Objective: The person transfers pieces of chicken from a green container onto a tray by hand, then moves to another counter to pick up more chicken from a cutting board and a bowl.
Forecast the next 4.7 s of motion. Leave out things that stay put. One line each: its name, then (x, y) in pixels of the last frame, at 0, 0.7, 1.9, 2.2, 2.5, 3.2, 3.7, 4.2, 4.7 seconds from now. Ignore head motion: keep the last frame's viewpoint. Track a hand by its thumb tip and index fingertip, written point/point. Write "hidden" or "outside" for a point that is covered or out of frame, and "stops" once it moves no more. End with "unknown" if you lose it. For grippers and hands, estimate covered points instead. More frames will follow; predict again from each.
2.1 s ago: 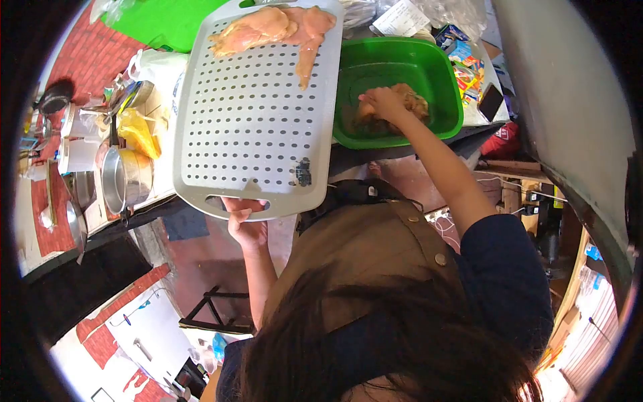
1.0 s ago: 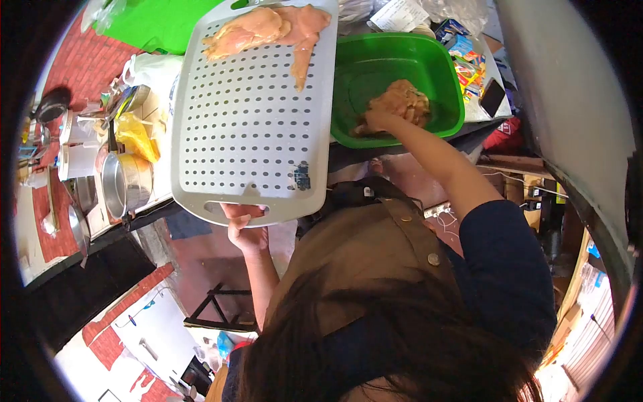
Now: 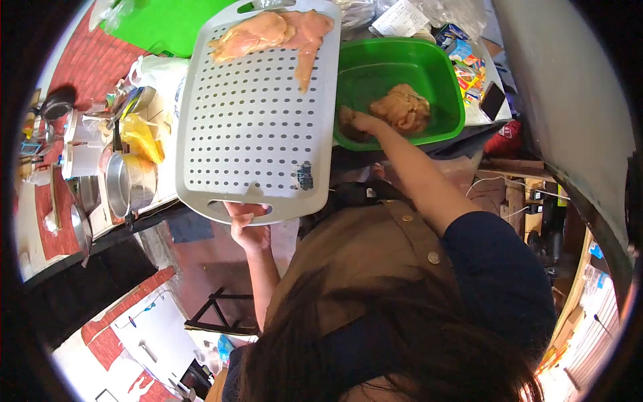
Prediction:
gray dotted plastic tray: (258, 112) (257, 113) (256, 114) (255, 114) (254, 115) (248, 118) (246, 118) (255, 112) (259, 110)
raw chicken fillet: (350, 124) (351, 121) (375, 118) (382, 102) (390, 84) (349, 16) (241, 38) (248, 37) (248, 37)
right hand: (342, 119)/(341, 120) (354, 111)/(347, 106) (381, 111)/(384, 108) (387, 91)/(388, 88) (394, 74)/(394, 71) outside (250, 21)/(252, 16) (385, 19)/(383, 18) (393, 104)/(394, 94)

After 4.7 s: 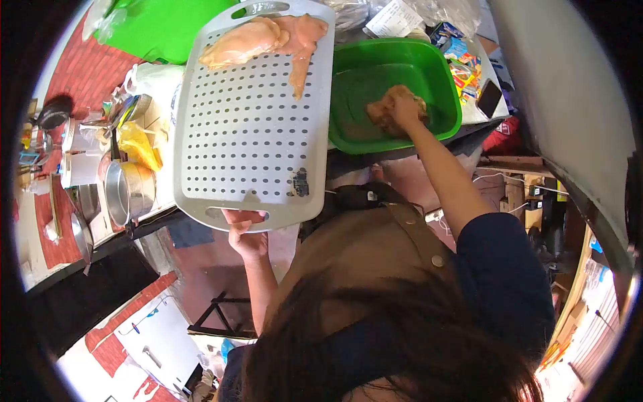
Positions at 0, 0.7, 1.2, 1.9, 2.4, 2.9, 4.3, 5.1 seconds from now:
raw chicken fillet with split tip: (394, 103) (384, 102) (384, 76) (292, 64) (302, 73) stops
long raw chicken fillet: hidden hidden hidden hidden hidden (386, 107) (386, 92) (372, 127)
right hand: (389, 105)/(390, 95) (385, 90)/(385, 84) (383, 70)/(381, 51) (282, 44)/(262, 26) (329, 13)/(322, 4) (391, 109)/(388, 95) (403, 73)/(392, 72) (371, 127)/(370, 113)

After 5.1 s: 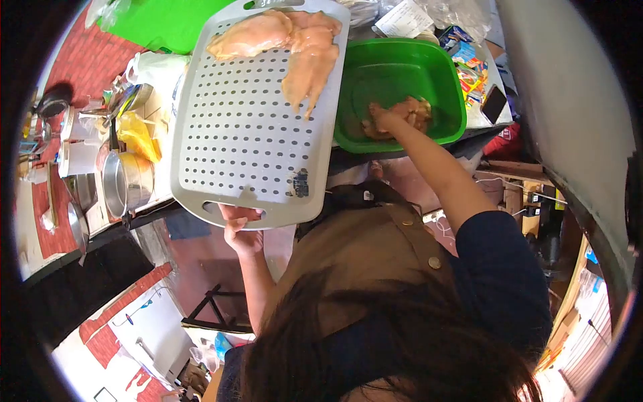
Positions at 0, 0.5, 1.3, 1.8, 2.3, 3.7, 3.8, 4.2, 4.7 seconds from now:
long raw chicken fillet: (375, 126) (357, 130) (360, 117) (376, 109) (389, 78) (309, 79) stops
right hand: (375, 127)/(374, 112) (353, 131)/(353, 125) (366, 115)/(360, 109) (381, 104)/(381, 107) (394, 70)/(390, 70) (344, 12)/(347, 10) (363, 28)/(369, 26) (369, 114)/(376, 107) (379, 94)/(380, 94)

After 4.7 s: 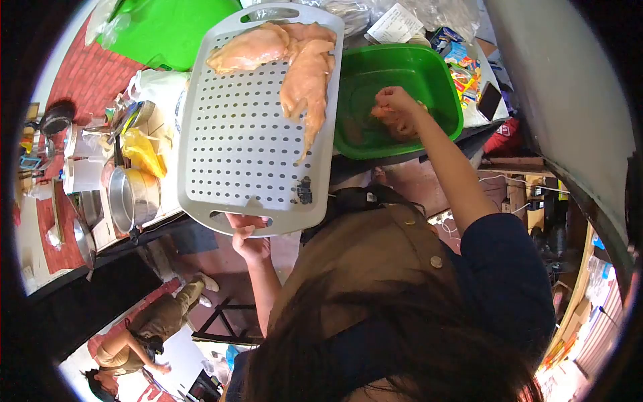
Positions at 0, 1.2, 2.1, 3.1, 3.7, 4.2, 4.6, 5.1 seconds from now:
small raw chicken piece: (382, 112) (355, 135) (354, 119) (376, 58) (306, 44) (309, 51) stops
raw chicken fillet: hidden hidden hidden hidden hidden hidden (403, 113) (383, 93)
right hand: (376, 100)/(377, 100) (351, 133)/(354, 129) (351, 125)/(354, 122) (374, 56)/(377, 50) (299, 43)/(297, 38) (387, 62)/(392, 64) (402, 111)/(409, 106) (388, 87)/(383, 90)

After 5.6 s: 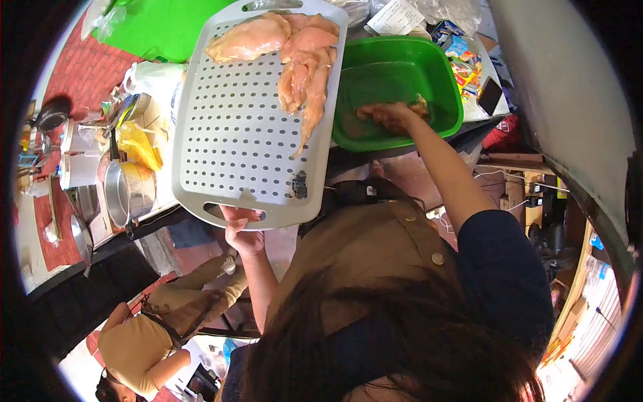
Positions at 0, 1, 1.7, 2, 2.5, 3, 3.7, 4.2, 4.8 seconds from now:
gray dotted plastic tray: (257, 114) (257, 116) (257, 116) (257, 115) (257, 116) (257, 115) (254, 114) (253, 115) (244, 121)
raw chicken fillet: (374, 113) (353, 105) (357, 128) (364, 130) (365, 122) (363, 124) (373, 104) (383, 94) (299, 27)
right hand: (375, 106)/(371, 112) (356, 98)/(352, 99) (359, 126)/(352, 127) (360, 122)/(356, 131) (369, 114)/(367, 115) (367, 119)/(364, 112) (369, 98)/(369, 104) (378, 82)/(380, 88) (284, 7)/(287, 11)

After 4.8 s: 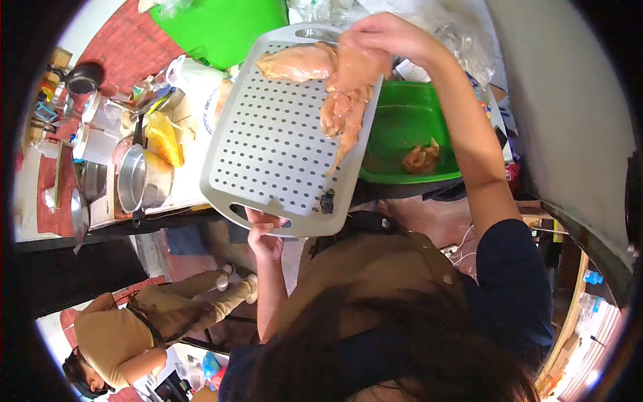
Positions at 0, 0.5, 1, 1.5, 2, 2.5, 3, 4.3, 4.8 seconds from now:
raw chicken fillet: (360, 62) (296, 64) stops
raw chicken fillet: hidden hidden hidden (412, 156) (400, 132) (387, 153) (369, 163) (416, 103) (361, 23)
right hand: (352, 42)/(351, 46) (309, 52)/(307, 45) (417, 97)/(420, 96) (412, 154)/(412, 151) (407, 125)/(401, 128) (394, 148)/(394, 142) (371, 166)/(368, 162) (425, 89)/(420, 86) (362, 4)/(353, 2)

